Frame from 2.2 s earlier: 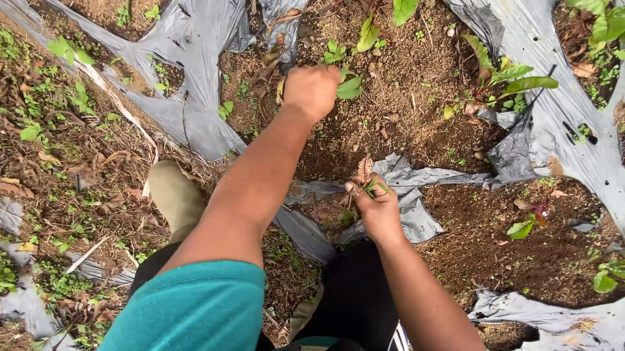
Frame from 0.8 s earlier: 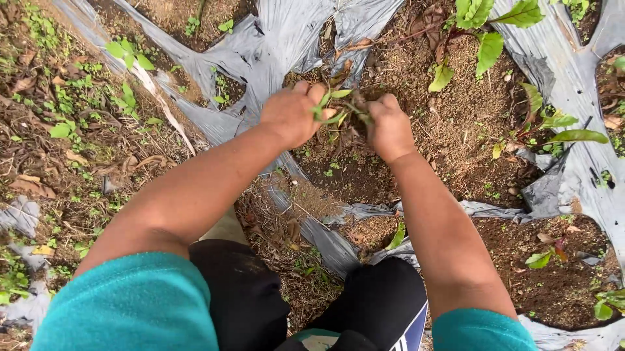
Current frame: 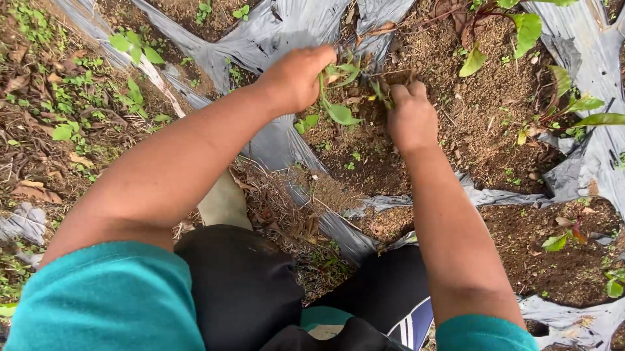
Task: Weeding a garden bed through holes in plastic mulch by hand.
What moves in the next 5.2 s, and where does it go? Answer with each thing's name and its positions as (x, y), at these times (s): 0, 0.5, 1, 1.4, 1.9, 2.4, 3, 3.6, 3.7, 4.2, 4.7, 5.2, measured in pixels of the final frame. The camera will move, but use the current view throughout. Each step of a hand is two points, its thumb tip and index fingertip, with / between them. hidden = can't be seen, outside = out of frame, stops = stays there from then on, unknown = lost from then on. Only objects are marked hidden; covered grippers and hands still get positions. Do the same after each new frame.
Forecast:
long-leaved green weed: (337, 98) (316, 217) (263, 209) stops
bunch of dry leaves and weeds: (381, 93) (341, 123) hidden hidden hidden hidden hidden hidden hidden hidden hidden hidden
small round-leaved weed sprig: (306, 124) (306, 124) (306, 124) (347, 104) (352, 120) (331, 197) stops
left hand: (320, 82)/(325, 79) (302, 183)/(322, 188) (280, 120)/(289, 120) (291, 96)/(299, 85) (282, 97)/(303, 89) (295, 89)/(308, 95) (317, 109)/(313, 107) (312, 104)/(312, 105) stops
right hand: (396, 109)/(395, 85) (343, 136)/(352, 123) (308, 147)/(313, 118) (337, 111)/(336, 104) (338, 126)/(338, 125) (346, 145)/(348, 137) (364, 145)/(362, 149) (331, 151)/(330, 147) (320, 154)/(321, 138) (375, 148)/(370, 139) (360, 158)/(364, 157) (351, 158)/(355, 158)

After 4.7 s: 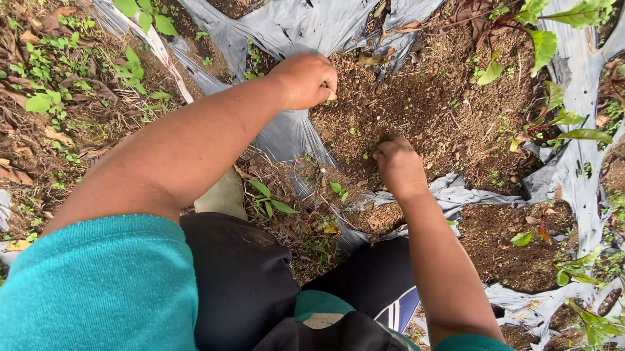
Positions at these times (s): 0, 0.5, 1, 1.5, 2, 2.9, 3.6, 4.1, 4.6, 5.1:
left hand: (329, 98)/(331, 98) (330, 98)/(330, 98) (330, 90)/(332, 90) (333, 84)/(334, 80) (335, 88)/(336, 82) (332, 89)/(333, 85) (332, 87)/(333, 84) (331, 130)/(337, 128) outside outside
right hand: (372, 155)/(375, 153) (364, 154)/(367, 154) (350, 140)/(351, 138) (328, 108)/(332, 103) (337, 137)/(338, 128) (375, 79)/(378, 76) (377, 74)/(379, 68) (353, 132)/(345, 125) (338, 130)/(337, 120) (337, 121)/(341, 120)

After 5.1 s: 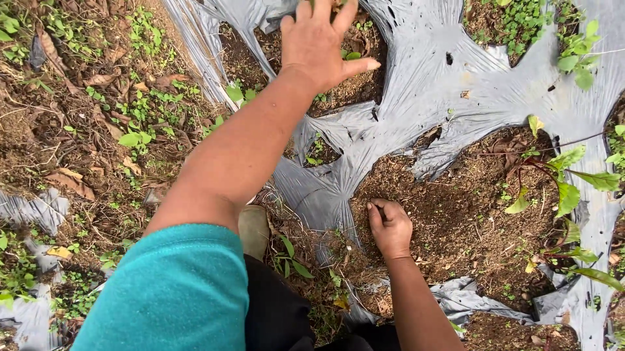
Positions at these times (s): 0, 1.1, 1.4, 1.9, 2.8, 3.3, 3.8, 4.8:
handful of green seedlings: (351, 55) (351, 55) (351, 55) (351, 55) (342, 114) (337, 197) hidden hidden
left hand: (378, 61)/(350, 2) (283, 44)/(271, 14) (298, 7)/(301, 2) outside (290, 51)/(291, 52) (261, 64)/(264, 69) (249, 102)/(247, 99) (256, 114)/(237, 86)
right hand: (369, 205)/(373, 205) (333, 21)/outside outside (327, 16)/(317, 9) (307, 105)/(313, 78) (310, 187)/(304, 174) (308, 154)/(312, 142) (287, 221)/(286, 205)

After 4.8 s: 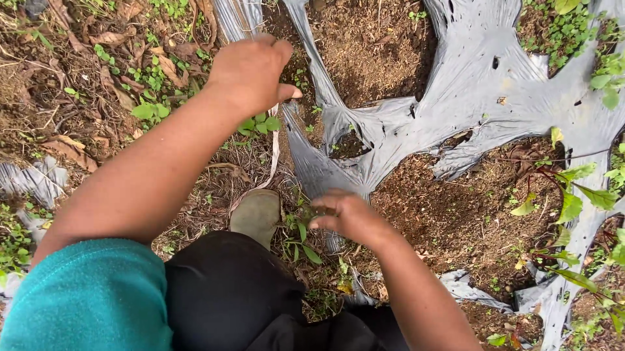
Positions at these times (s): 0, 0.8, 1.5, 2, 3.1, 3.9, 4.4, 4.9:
left hand: (300, 101)/(280, 67) (291, 78)/(288, 81) (310, 78)/(289, 87) (325, 99)/(311, 102) outside outside outside outside
right hand: (316, 214)/(313, 197) (346, 161)/(349, 154) (351, 160)/(350, 153) (352, 155)/(352, 150) (359, 4)/outside (479, 68)/(523, 66) (472, 70)/(524, 60) (476, 61)/(521, 58)

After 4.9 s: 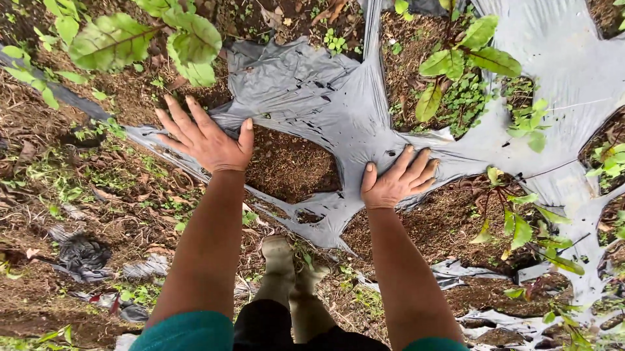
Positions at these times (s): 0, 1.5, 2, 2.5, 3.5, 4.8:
clump of tiny weeds with soil: (465, 100) (465, 100) (465, 100) (457, 122) (463, 78) hidden
left hand: (251, 119)/(186, 96) (252, 125)/(195, 103) (275, 222)/(272, 162) (364, 179)/(381, 122) (365, 186)/(380, 121) (361, 184)/(379, 121)
right hand: (367, 162)/(410, 146) (378, 173)/(416, 156) (437, 114)/(474, 125) (451, 125)/(458, 125) (442, 81)/(482, 68) (404, 133)/(434, 112)

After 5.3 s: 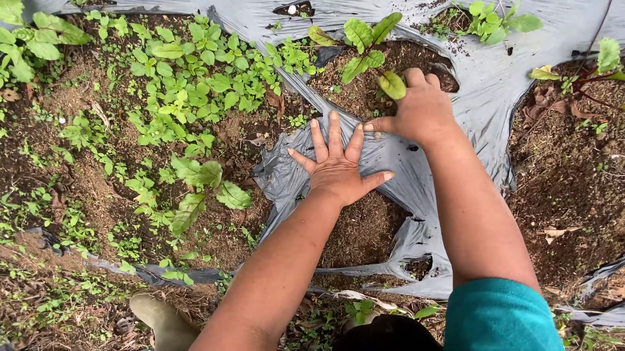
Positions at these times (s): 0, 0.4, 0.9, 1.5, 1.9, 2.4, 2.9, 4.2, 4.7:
clump of tiny weeds with soil: hidden (430, 75) (380, 78) (342, 91) (288, 303) hidden hidden hidden hidden
tuft of bright green weeds: (294, 58) (294, 58) (294, 58) (294, 58) (294, 58) (303, 58) (312, 66) (303, 52) hidden
left hand: (388, 175)/(360, 124) (392, 176)/(363, 123) (392, 177)/(362, 124) (321, 190)/(303, 149) (274, 119)/(259, 92) (283, 53)/(291, 69) (296, 66)/(314, 57) (296, 55)/(309, 56) (299, 233)/(300, 207)
right hand: (365, 121)/(384, 82) (414, 95)/(409, 86) (368, 94)/(369, 79) (348, 96)/(341, 84) (333, 216)/(332, 187) (400, 118)/(404, 115) (399, 119)/(405, 116) (401, 119)/(406, 118) (380, 117)/(390, 111)

